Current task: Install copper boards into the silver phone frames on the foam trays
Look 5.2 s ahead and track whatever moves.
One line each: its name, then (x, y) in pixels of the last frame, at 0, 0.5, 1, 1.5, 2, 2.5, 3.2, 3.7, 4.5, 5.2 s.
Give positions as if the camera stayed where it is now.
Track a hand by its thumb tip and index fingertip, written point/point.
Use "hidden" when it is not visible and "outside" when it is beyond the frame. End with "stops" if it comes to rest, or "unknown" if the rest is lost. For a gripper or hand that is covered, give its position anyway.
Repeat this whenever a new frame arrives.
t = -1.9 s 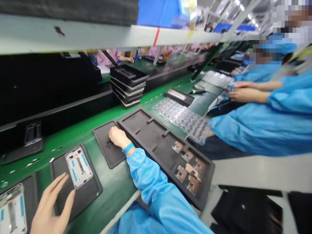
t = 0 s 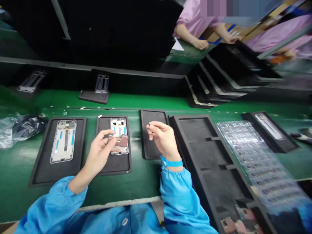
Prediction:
copper board: (120, 141) (118, 141) (120, 142) (118, 143) (124, 142) (125, 143) (121, 143) (121, 144) (120, 132) (123, 120)
left hand: (119, 137)/(115, 133) (117, 139)/(116, 136) (119, 144)/(119, 139) (118, 148)/(120, 140) (118, 151)/(123, 147) (118, 153)/(122, 145) (119, 143)/(117, 137) (122, 140)/(117, 136) (121, 132)/(118, 119) (122, 134)/(124, 136)
right hand: (148, 126)/(147, 124) (127, 136)/(128, 136) (126, 139)/(125, 138) (128, 140)/(126, 140) (128, 143)/(129, 140) (129, 144)/(129, 139) (137, 136)/(136, 132) (149, 128)/(148, 127) (122, 136)/(120, 130) (122, 123)/(123, 118)

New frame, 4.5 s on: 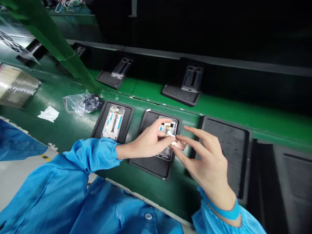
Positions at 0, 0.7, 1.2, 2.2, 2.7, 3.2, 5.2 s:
copper board: (175, 140) (176, 123) (170, 124) (169, 124) (170, 119) (179, 127) hidden
black foam tray with silver phone frame: (185, 83) (185, 83) (185, 83) (185, 83) (185, 83) (185, 83) (212, 82)
left hand: (178, 140)/(175, 122) (173, 140)/(172, 143) (170, 145)/(172, 148) (170, 144)/(171, 148) (172, 134)/(164, 128) (170, 123)/(165, 125) (190, 77)/(184, 72)
right hand: (174, 144)/(176, 138) (174, 126)/(176, 121) (169, 127)/(170, 121) (168, 127)/(169, 122) (168, 123)/(172, 118) unknown

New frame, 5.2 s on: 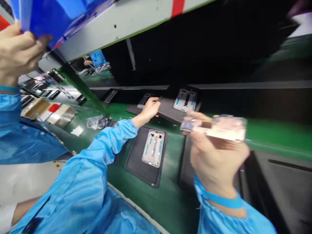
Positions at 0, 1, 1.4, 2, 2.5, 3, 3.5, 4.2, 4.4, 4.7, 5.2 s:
copper board: (214, 127) (166, 130) (155, 130) (159, 134) stops
black foam tray with silver phone frame: (178, 104) (84, 149) stops
left hand: (160, 102)/(159, 99) (74, 153)/(77, 149) (113, 139)/(116, 134) (154, 143)/(156, 144) (153, 145)/(157, 142) (153, 145)/(157, 142) (152, 146)/(157, 143) (154, 146)/(157, 140) (153, 148)/(157, 139) (149, 142)/(152, 133) (150, 135)/(153, 131)
right hand: (185, 128)/(198, 120) (163, 135)/(166, 127) (156, 134)/(158, 129) (160, 137)/(160, 132) (158, 138)/(158, 133) (159, 139)/(161, 135) (159, 138)/(164, 138) stops

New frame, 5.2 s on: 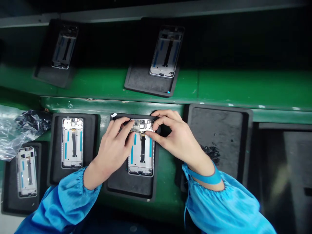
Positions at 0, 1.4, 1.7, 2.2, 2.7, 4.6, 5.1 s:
copper board: (142, 125) (114, 128) (79, 121) (82, 116) hidden (80, 122) hidden
black foam tray with silver phone frame: (133, 156) (94, 180) (60, 169) (68, 154) (45, 207) stops
black foam tray with silver phone frame: (58, 53) (58, 53) (58, 53) (58, 53) (58, 53) (58, 53) (85, 67)
left hand: (132, 131)/(135, 122) (67, 169)/(71, 149) (38, 161)/(53, 143) (48, 148)/(52, 139) (149, 91)/(142, 85) (65, 97)/(63, 92) (50, 58)/(58, 59)
right hand: (148, 131)/(153, 130) (129, 151)/(142, 143) (140, 144)/(149, 135) (158, 138)/(167, 130) (208, 185)/(213, 175) (229, 171)/(222, 157) unknown

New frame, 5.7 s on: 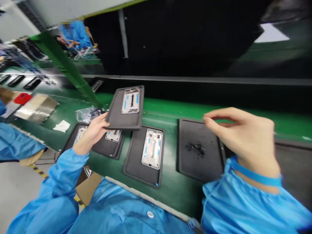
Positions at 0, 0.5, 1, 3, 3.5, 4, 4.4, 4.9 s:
black foam tray with silver phone frame: (126, 108) (145, 155) (142, 154) (112, 133) (111, 132) hidden hidden hidden
left hand: (112, 124)/(115, 112) (130, 169)/(126, 150) (127, 163)/(126, 149) (99, 130)/(97, 129) (99, 129)/(98, 127) (255, 211)/(248, 199) outside unknown
right hand: (207, 121)/(205, 118) (201, 119)/(199, 116) (203, 118)/(200, 115) unknown

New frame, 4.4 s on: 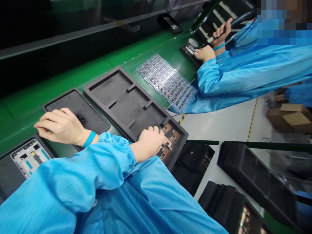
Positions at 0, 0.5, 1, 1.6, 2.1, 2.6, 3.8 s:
copper board: (166, 129) (170, 144) outside (0, 194) (6, 194) (3, 200) outside
left hand: (161, 144)/(159, 139) (170, 143)/(170, 145) outside outside/(3, 189) (5, 191)/(12, 187) outside/(5, 192) (1, 209)/outside
right hand: (37, 124)/(36, 125) (32, 131)/(36, 127) (13, 148)/(30, 140) (2, 180)/(4, 181) (6, 180)/outside (5, 185)/outside outside

